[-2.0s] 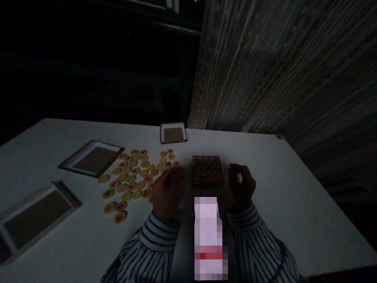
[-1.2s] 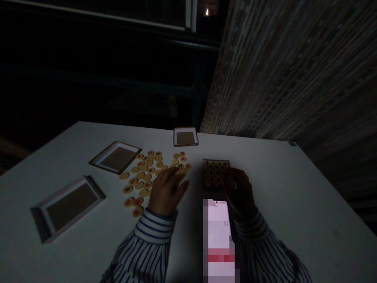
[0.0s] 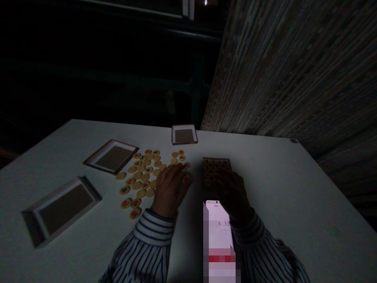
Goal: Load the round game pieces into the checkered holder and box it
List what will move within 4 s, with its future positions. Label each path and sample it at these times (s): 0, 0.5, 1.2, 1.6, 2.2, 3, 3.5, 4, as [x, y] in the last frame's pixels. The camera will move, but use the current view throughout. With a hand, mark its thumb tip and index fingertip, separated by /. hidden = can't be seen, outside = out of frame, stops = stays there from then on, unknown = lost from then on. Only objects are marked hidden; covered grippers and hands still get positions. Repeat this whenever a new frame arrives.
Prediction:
round wooden game piece: [186, 172] [194, 172] [204, 173] [205, 175] [204, 174] [201, 173] [204, 173] hidden
left hand: [188, 180]/[189, 170] [194, 176]/[194, 168] [206, 172]/[203, 169] [207, 175]/[204, 174] [201, 171]/[198, 171] [202, 173]/[199, 168] [202, 173]/[205, 171] [201, 173]/[204, 170]
right hand: [216, 183]/[213, 180] [222, 180]/[219, 178] [226, 179]/[222, 177] [225, 179]/[221, 177] [223, 181]/[219, 180] [220, 179]/[215, 176] [207, 179]/[204, 171] [205, 178]/[203, 170]

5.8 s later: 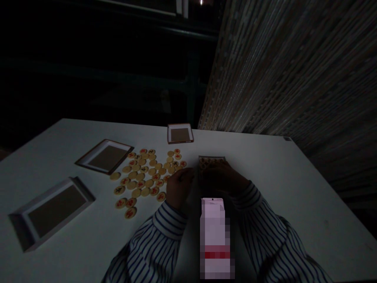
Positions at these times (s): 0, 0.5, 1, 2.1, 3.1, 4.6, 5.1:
round wooden game piece with red character: hidden hidden hidden hidden hidden [167, 172] [177, 168]
left hand: [193, 172]/[194, 170] [193, 172]/[194, 171] [193, 172]/[193, 170] [173, 165]/[173, 163] [167, 180]/[166, 176] [168, 176]/[166, 168] [179, 174]/[176, 165]

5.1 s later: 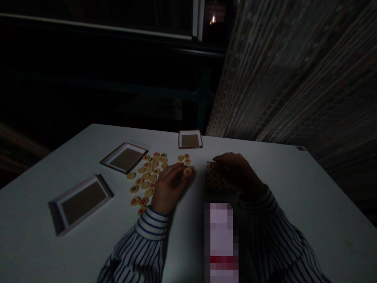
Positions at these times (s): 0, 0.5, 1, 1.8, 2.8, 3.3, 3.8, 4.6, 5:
round wooden game piece with red character: [187, 171] [202, 167] [204, 171] [203, 170] [204, 170] hidden hidden hidden hidden
left hand: [189, 177]/[186, 168] [204, 170]/[201, 165] [206, 176]/[202, 171] [201, 172]/[200, 173] [204, 172]/[203, 171] [203, 176]/[203, 174] stops
right hand: [217, 165]/[213, 162] [220, 166]/[216, 163] [211, 175]/[205, 173] [208, 176]/[201, 173] [208, 177]/[205, 174] [215, 177]/[213, 175] [213, 180]/[213, 180] unknown

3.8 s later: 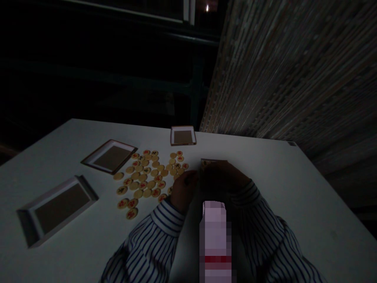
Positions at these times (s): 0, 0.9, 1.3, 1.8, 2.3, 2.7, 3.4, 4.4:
left hand: [198, 176]/[198, 173] [197, 176]/[198, 173] [197, 176]/[197, 173] [200, 181]/[200, 177] [202, 184]/[203, 178] [202, 187]/[204, 178] [202, 187]/[204, 179] [202, 187]/[202, 186]

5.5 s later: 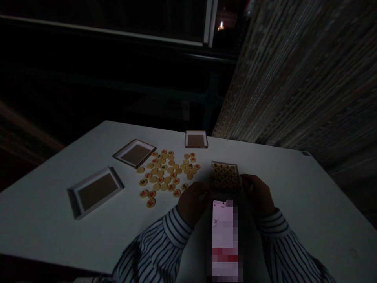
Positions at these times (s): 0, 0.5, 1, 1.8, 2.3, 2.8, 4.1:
left hand: [208, 193]/[210, 192] [189, 190]/[192, 189] [175, 182]/[173, 179] [175, 182]/[173, 181] [176, 181]/[173, 180] [177, 180]/[175, 177] [195, 180]/[194, 179]
right hand: [244, 182]/[241, 177] [227, 181]/[226, 180] [209, 181]/[208, 182] [191, 185]/[188, 179] [191, 185]/[189, 179] [194, 186]/[191, 180] [216, 182]/[213, 178]

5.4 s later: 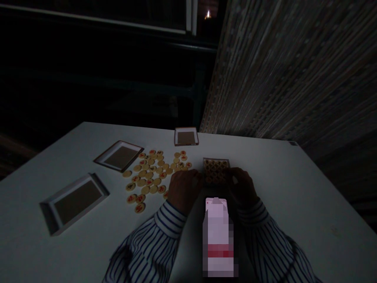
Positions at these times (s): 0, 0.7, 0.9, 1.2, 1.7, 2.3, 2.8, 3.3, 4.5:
round wooden game piece: [199, 178] [199, 173] [199, 172] [201, 170] [203, 168] [203, 169] hidden hidden hidden
left hand: [200, 178]/[199, 176] [206, 175]/[202, 170] [204, 174]/[201, 171] [204, 173]/[201, 172] [201, 172]/[202, 171] [202, 171]/[205, 172] [203, 171]/[206, 171] [199, 172]/[200, 170] [199, 174]/[199, 172]
right hand: [227, 174]/[224, 173] [229, 173]/[226, 173] [228, 171]/[225, 170] [222, 163]/[217, 161] [208, 169]/[205, 170] [207, 171]/[204, 172] [207, 175]/[203, 170] [210, 173]/[208, 169] [217, 175]/[216, 175]

